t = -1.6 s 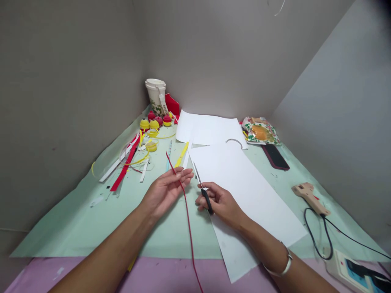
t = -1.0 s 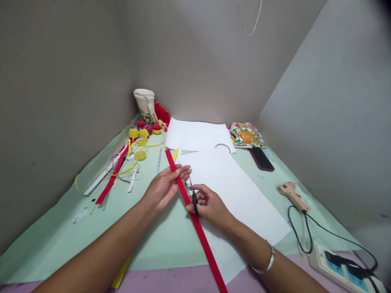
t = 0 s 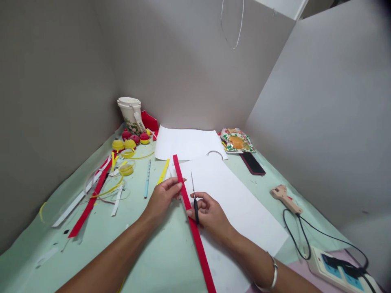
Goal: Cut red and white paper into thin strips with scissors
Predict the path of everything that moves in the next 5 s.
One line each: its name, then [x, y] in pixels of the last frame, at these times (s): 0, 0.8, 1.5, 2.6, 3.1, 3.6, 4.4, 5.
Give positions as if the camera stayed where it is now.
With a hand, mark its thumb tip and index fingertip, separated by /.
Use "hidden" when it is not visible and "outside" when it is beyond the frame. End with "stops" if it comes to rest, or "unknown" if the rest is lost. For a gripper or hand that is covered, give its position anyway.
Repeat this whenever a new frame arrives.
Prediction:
black-handled scissors: [195, 199] [201, 192] [191, 197] [193, 204] [197, 199] [195, 202] [192, 206] [193, 205]
long red paper strip with white back: [191, 217] [192, 216] [192, 210] [188, 214] [189, 210] [186, 206] [184, 200] [186, 201]
left hand: [184, 184]/[186, 179] [186, 186]/[186, 183] [184, 183]/[183, 179] [184, 183]/[183, 179] [182, 183]/[181, 181] [180, 182]/[179, 177] [179, 181]/[177, 175] [182, 183]/[180, 178]
right hand: [186, 211]/[191, 198] [198, 196]/[196, 193] [191, 212]/[189, 203] [195, 213]/[189, 205] [193, 206]/[191, 201] [192, 210]/[190, 203] [194, 215]/[188, 206] [191, 215]/[188, 206]

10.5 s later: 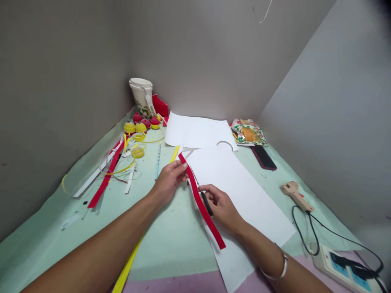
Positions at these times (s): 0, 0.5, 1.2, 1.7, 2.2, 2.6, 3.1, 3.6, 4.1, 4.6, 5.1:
black-handled scissors: [202, 192] [201, 192] [201, 193] [203, 188] [203, 189] [205, 186] [203, 188] [207, 185] [220, 174] [208, 181] [203, 188]
long red paper strip with white back: [192, 180] [193, 179] [192, 179] [192, 178] [191, 175] [185, 171] [188, 173] [188, 169] stops
left hand: [190, 165]/[190, 166] [191, 165]/[190, 166] [190, 164]/[189, 165] [188, 162]/[188, 163] [189, 163]/[187, 162] [183, 160]/[182, 160] [189, 164]/[189, 164] [196, 172]/[194, 171] [188, 166]/[191, 167] [193, 167]/[192, 170] [194, 168]/[193, 170]
right hand: [202, 198]/[197, 194] [203, 200]/[196, 194] [201, 200]/[197, 194] [202, 194]/[198, 189] [202, 194]/[198, 190] [201, 192]/[200, 187] [196, 199]/[198, 189] [202, 190]/[201, 185] [223, 173]/[214, 174] [207, 186]/[201, 184] [203, 196]/[198, 188]

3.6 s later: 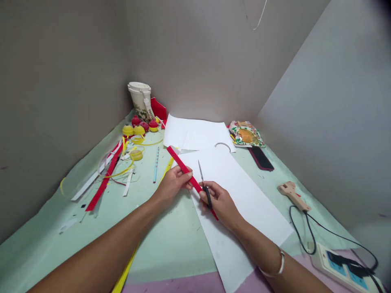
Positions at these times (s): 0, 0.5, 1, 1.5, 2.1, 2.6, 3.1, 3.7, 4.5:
black-handled scissors: [205, 186] [218, 175] [206, 182] [201, 190] stops
left hand: [194, 173]/[192, 172] [186, 167]/[189, 169] [190, 168]/[190, 172] [192, 169]/[191, 172] [192, 169]/[192, 170] [192, 169]/[191, 170] [191, 168]/[190, 170] [194, 170]/[192, 174] [192, 167]/[190, 170]
right hand: [200, 191]/[199, 186] [221, 174]/[211, 175] [204, 187]/[199, 186] [201, 198]/[196, 190] [201, 201]/[195, 191] stops

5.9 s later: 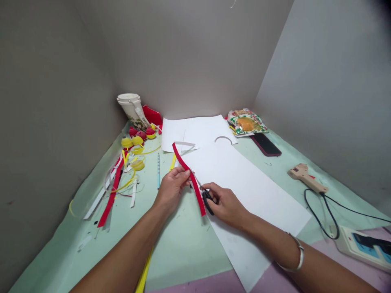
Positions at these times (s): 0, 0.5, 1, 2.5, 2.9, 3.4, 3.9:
long red paper strip with white back: [185, 166] [184, 165] [184, 165] [180, 162] stops
left hand: [192, 172]/[190, 169] [192, 172]/[190, 169] [192, 172]/[190, 169] [188, 170]/[186, 167] [183, 167]/[182, 167] stops

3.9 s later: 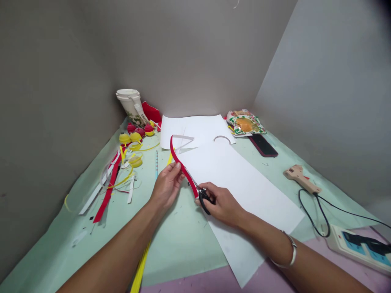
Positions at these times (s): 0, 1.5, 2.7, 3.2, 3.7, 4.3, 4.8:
black-handled scissors: [199, 190] [199, 189] [199, 190] [200, 189] [200, 189] [202, 187] [205, 183]
right hand: [200, 202]/[197, 191] [200, 201]/[197, 192] [200, 201]/[197, 192] [202, 200]/[198, 191] [205, 201]/[197, 190] [203, 196]/[199, 188] [200, 195]/[201, 184]

